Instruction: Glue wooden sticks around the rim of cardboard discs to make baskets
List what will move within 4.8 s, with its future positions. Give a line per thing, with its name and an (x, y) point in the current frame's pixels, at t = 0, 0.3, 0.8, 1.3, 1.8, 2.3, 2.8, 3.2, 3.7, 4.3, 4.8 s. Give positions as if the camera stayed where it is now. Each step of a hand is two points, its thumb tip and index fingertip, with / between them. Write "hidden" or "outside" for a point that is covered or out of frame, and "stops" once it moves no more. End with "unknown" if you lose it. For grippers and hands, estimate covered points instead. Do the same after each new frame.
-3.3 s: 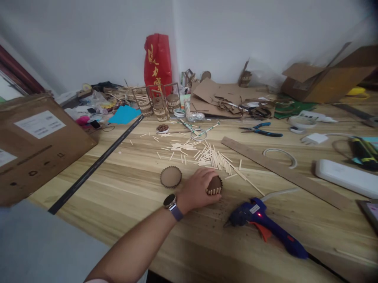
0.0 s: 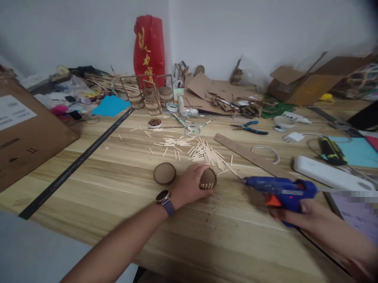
blue hot glue gun: (288, 192) (257, 187) (257, 196) (252, 198) (251, 199) (250, 200) (250, 200) (250, 199) (250, 198) (249, 199) (268, 174)
right hand: (270, 207)/(266, 204) (246, 191)/(249, 201) (243, 201)/(240, 202) (239, 203)/(237, 201) (239, 205)/(235, 200) (239, 205)/(235, 200) (239, 205)/(235, 199) (237, 203)/(234, 199) (237, 201)/(233, 201) (238, 203)/(234, 199) (259, 173)/(254, 178)

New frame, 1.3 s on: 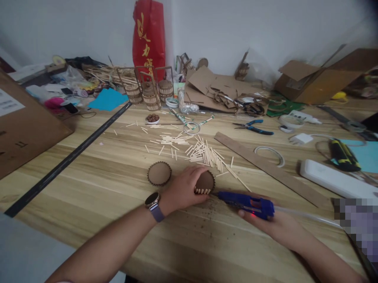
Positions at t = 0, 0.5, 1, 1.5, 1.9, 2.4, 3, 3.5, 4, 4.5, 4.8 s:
blue hot glue gun: (253, 205) (251, 206) (250, 206) (250, 206) (250, 206) (250, 206) (249, 205) (272, 180) (266, 175) stops
right hand: (237, 210)/(236, 206) (238, 211)/(233, 204) (238, 210)/(234, 204) (237, 211)/(234, 203) (236, 209)/(232, 204) (236, 207)/(231, 206) (236, 208)/(232, 204) (261, 178)/(255, 182) (276, 178)/(274, 186) (223, 175)/(207, 167) (225, 174)/(215, 167)

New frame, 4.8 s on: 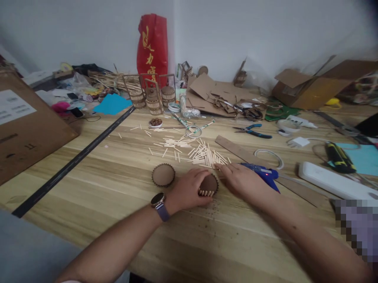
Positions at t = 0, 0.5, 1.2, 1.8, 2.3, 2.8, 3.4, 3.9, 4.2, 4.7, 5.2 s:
blue hot glue gun: (263, 173) (263, 173) (263, 173) (263, 173) (263, 173) (263, 173) (263, 173) (263, 173) (264, 175) (265, 173) (271, 167)
left hand: (211, 200)/(214, 175) (211, 201)/(214, 174) (211, 200)/(214, 175) (211, 200)/(213, 175) (210, 200)/(215, 175) (210, 200)/(215, 176) (210, 200)/(215, 176) (208, 202)/(212, 172) (210, 202)/(208, 162) (208, 196)/(209, 165) (207, 195)/(210, 166)
right hand: (227, 176)/(217, 169) (226, 180)/(220, 181) (231, 181)/(225, 181) (219, 195)/(217, 198) (217, 193)/(217, 198) (217, 194)/(217, 198) (217, 194)/(217, 197) (226, 188)/(218, 180) (269, 177)/(276, 186) (268, 182)/(269, 186) (275, 179)/(273, 175)

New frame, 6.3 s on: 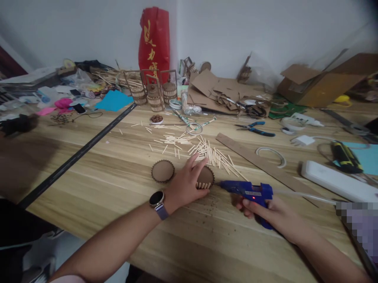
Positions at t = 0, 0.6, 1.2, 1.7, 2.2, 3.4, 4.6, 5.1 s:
blue hot glue gun: (252, 194) (250, 200) (248, 199) (247, 199) (247, 199) (267, 169) stops
right hand: (241, 200)/(239, 205) (237, 205)/(236, 209) (237, 206)/(232, 207) (236, 205)/(231, 205) (236, 205)/(232, 205) (277, 176)/(269, 175) (234, 185)/(231, 186) (221, 192)/(216, 196)

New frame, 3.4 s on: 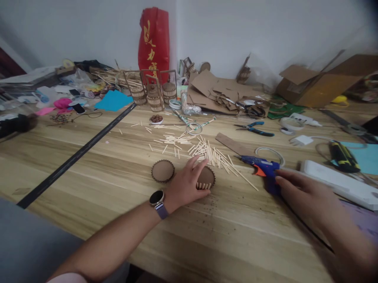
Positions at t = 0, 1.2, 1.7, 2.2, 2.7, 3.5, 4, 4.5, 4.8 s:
left hand: (207, 191)/(209, 160) (207, 191)/(209, 160) (209, 197)/(212, 164) (210, 197)/(212, 165) (211, 195)/(214, 165) (212, 198)/(215, 166) (208, 196)/(213, 164) (208, 195)/(204, 155) (206, 190)/(207, 156)
right hand: (276, 175)/(268, 174) (233, 185)/(230, 185) (220, 191)/(215, 196) (217, 191)/(211, 192) (216, 192)/(211, 192) (216, 192)/(212, 191) (220, 193)/(213, 184) (256, 171)/(275, 185) (257, 171)/(271, 184)

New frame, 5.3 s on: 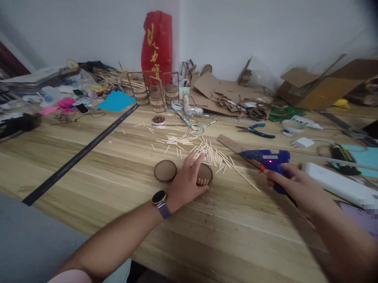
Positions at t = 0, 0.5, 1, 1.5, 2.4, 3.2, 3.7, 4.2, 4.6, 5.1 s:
blue hot glue gun: (272, 161) (245, 179) (240, 184) (238, 185) (238, 185) (241, 180) (242, 206) stops
right hand: (264, 169)/(269, 178) (236, 185)/(235, 195) (229, 189)/(234, 198) (229, 189)/(237, 201) (229, 188)/(236, 201) (229, 183)/(234, 195) (238, 200)/(245, 222) (232, 174)/(224, 176) (225, 171)/(224, 175) (226, 171)/(219, 172)

